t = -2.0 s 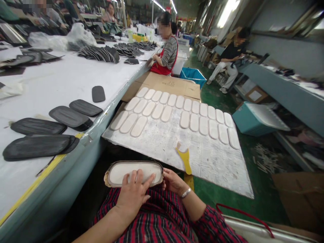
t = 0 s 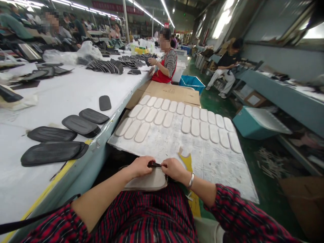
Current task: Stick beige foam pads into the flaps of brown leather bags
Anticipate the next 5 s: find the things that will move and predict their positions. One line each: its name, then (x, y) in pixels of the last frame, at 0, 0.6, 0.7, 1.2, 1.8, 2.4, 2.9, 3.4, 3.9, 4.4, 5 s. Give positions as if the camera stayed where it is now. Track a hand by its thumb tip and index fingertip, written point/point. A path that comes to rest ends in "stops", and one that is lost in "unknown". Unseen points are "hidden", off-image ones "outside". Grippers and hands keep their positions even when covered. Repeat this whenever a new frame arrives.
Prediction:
brown leather bag with beige oval pad: (146, 180) (145, 182) (145, 181) (145, 184) (140, 180) (140, 181) (140, 180) (145, 181) (144, 181) (135, 179) (132, 181)
left hand: (151, 169)/(155, 166) (151, 171)/(156, 167) (150, 171)/(156, 166) (152, 174)/(158, 173) (130, 172)/(139, 166) (123, 174)/(129, 169) (136, 206)/(142, 186) (149, 198)/(150, 192) (144, 187)/(144, 174) (125, 192)/(116, 171) (121, 186)/(116, 170)
right hand: (164, 167)/(162, 170) (164, 167)/(162, 171) (163, 168)/(161, 170) (162, 174)/(161, 176) (150, 162)/(146, 166) (128, 168)/(126, 171) (153, 182)/(150, 174) (161, 193)/(162, 193) (155, 196)/(154, 165) (136, 195)/(135, 164) (124, 191)/(120, 161)

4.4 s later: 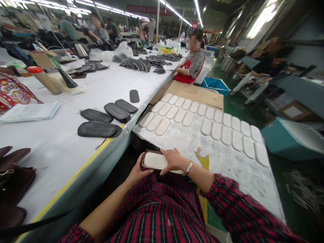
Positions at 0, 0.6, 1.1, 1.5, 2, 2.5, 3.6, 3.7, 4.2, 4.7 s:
yellow forked plastic tool: (205, 161) (205, 161) (205, 161) (200, 163) (194, 166) (185, 169) (184, 173) (184, 173) (182, 166) (205, 170)
left hand: (152, 170)/(145, 153) (149, 165)/(144, 152) (177, 179)/(176, 155) (178, 177)/(176, 157) (180, 184)/(181, 157) (179, 179)/(183, 155) (183, 186)/(184, 154) (184, 184)/(184, 154) (183, 174)/(184, 153) (180, 169)/(180, 153)
right hand: (161, 175)/(160, 150) (151, 169)/(148, 145) (212, 167)/(214, 169) unknown

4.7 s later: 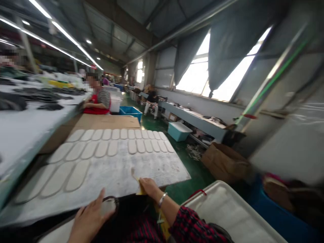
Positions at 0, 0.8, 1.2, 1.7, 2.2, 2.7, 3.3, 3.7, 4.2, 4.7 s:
brown leather bag with beige oval pad: (78, 223) (64, 231) (72, 230) (74, 228) (76, 226) (71, 236) (67, 235) (70, 231) (85, 220) (76, 231)
yellow forked plastic tool: (142, 185) (111, 191) (66, 214) (61, 222) (103, 190) outside outside outside outside (113, 235)
left hand: (110, 209)/(105, 190) (71, 227)/(62, 208) outside/(49, 231) unknown
right hand: (140, 180)/(140, 185) (105, 182)/(113, 190) (44, 222)/(65, 215) outside/(54, 230) (93, 191)/(103, 194) outside outside outside outside (107, 235)/(112, 240)

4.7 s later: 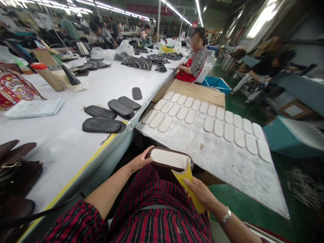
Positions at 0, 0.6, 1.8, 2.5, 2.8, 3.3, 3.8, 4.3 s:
yellow forked plastic tool: (188, 184) (182, 174) (218, 158) stops
oval brown leather panel with dark back: (102, 125) (102, 125) (102, 125) (99, 124) (84, 124) (156, 173) (173, 161) (173, 160)
left hand: (153, 155)/(154, 145) (152, 147)/(155, 145) (154, 147)/(156, 145) (114, 125)/(110, 127) (75, 114)/(79, 115) (138, 154)/(140, 154) (151, 154)/(149, 159) (151, 152)/(147, 159)
right hand: (183, 178)/(183, 184) (183, 167)/(180, 174) (194, 155)/(187, 154) unknown

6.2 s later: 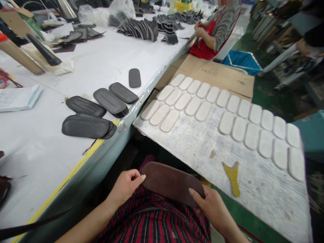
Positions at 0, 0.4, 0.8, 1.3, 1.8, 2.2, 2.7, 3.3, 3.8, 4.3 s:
brown leather bag with beige oval pad: (171, 184) (169, 186) (170, 182) (169, 185) (168, 183) (168, 181) (170, 186) (168, 183) (166, 185) (164, 183)
oval brown leather panel with dark back: (172, 183) (172, 183) (169, 182) (171, 183) (171, 182) (172, 182) (175, 187) (172, 184) (169, 185) (164, 182)
left hand: (144, 174)/(137, 185) (169, 199)/(169, 186) (168, 198)/(171, 184) (169, 197)/(172, 186) (172, 200)/(186, 186) (177, 199)/(186, 185) (189, 210)/(198, 207) (188, 215)/(199, 207) (188, 215)/(199, 209) (148, 201)/(133, 169)

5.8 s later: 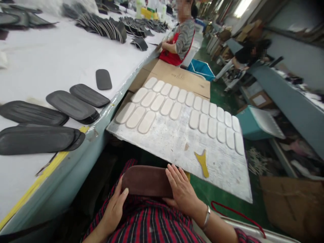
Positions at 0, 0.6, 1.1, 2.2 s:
brown leather bag with beige oval pad: (148, 184) (135, 188) (78, 223) hidden
oval brown leather panel with dark back: (148, 182) (132, 182) (69, 214) outside
left hand: (124, 190)/(123, 176) (116, 174)/(125, 170) (57, 222)/(81, 197) outside
right hand: (165, 201)/(166, 172) (142, 224)/(147, 177) outside/(90, 180) unknown

